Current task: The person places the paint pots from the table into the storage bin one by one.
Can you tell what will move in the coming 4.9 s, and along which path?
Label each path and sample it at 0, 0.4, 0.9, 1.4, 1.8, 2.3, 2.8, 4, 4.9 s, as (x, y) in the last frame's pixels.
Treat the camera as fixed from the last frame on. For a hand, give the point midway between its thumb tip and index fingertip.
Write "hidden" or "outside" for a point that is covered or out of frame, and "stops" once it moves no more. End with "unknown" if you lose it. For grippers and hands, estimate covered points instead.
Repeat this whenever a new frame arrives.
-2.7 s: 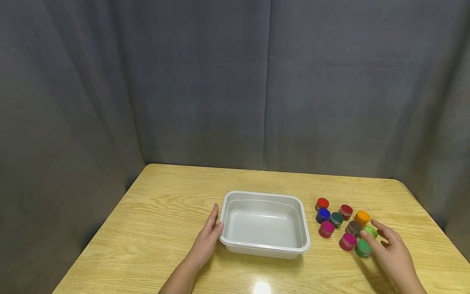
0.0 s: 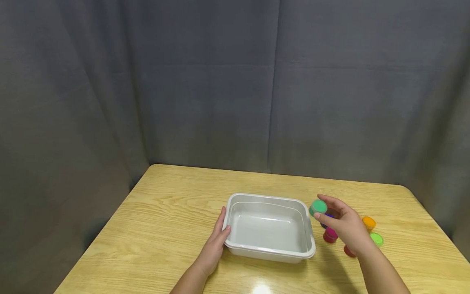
green paint pot: (318, 208) (290, 202) (263, 202) (247, 211) (245, 215) (242, 216) stops
right hand: (312, 201) (284, 196) (259, 198) (245, 207) (242, 212) (241, 213) (246, 209) (322, 206) (367, 220)

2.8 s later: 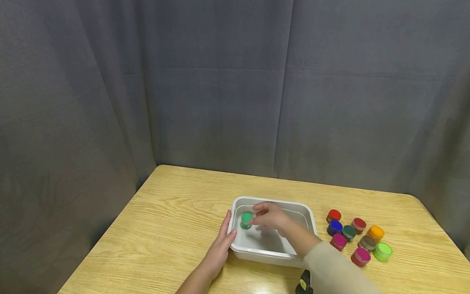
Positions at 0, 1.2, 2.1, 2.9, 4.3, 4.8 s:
lime green paint pot: (383, 252) (383, 252) (383, 252) (383, 251) (389, 239) (376, 230)
right hand: (251, 213) (330, 213) (376, 228) (375, 238) (379, 228) (364, 220)

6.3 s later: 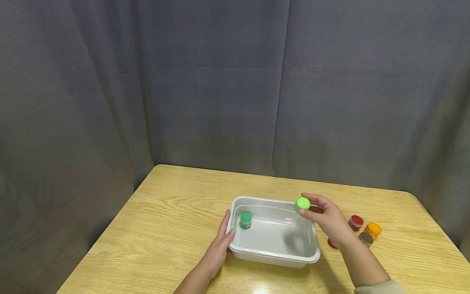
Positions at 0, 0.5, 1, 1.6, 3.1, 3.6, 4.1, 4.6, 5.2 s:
lime green paint pot: (303, 205) (280, 206) (266, 212) (258, 219) stops
right hand: (297, 199) (276, 201) (262, 208) (255, 216) (270, 207) (289, 203) (314, 209) (337, 222) (351, 233)

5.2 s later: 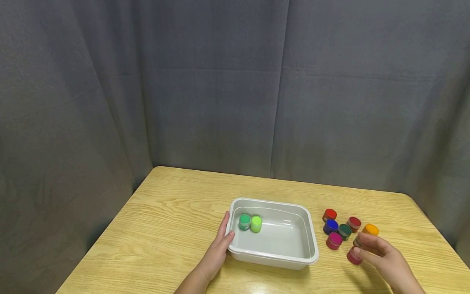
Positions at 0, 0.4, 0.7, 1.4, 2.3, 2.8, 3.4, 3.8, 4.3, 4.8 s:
magenta paint pot: (354, 257) (354, 257) (355, 255) (357, 255) (353, 248) (343, 233) (320, 221) (302, 215) (283, 213) (273, 215)
right hand: (349, 234) (349, 238) (348, 240) (346, 241) (344, 237) (335, 225) (313, 213) (296, 208) (279, 206) (268, 211)

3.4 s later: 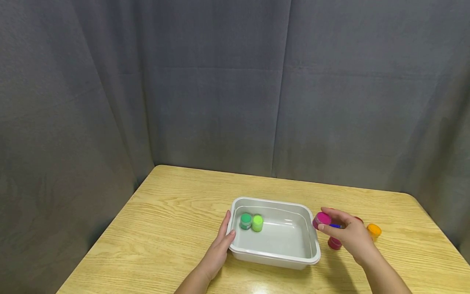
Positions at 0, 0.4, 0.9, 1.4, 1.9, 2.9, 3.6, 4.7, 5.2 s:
magenta paint pot: (322, 220) (304, 215) (285, 212) (275, 215) (271, 219) (269, 224) stops
right hand: (315, 213) (298, 208) (280, 206) (270, 210) (267, 215) (265, 219) (273, 211) (327, 204) (350, 213)

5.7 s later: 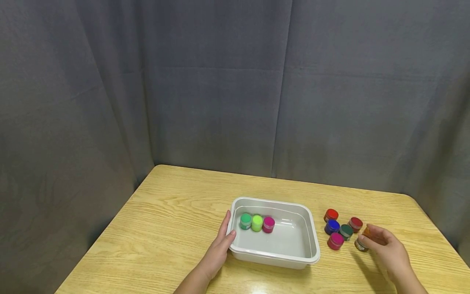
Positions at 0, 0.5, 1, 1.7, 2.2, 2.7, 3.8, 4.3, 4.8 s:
brown paint pot: (361, 243) (363, 242) (363, 242) (362, 238) (356, 227) (337, 215) (289, 211) (282, 215) (281, 221)
right hand: (357, 225) (355, 229) (355, 229) (355, 226) (349, 217) (329, 207) (283, 204) (276, 211) (276, 216)

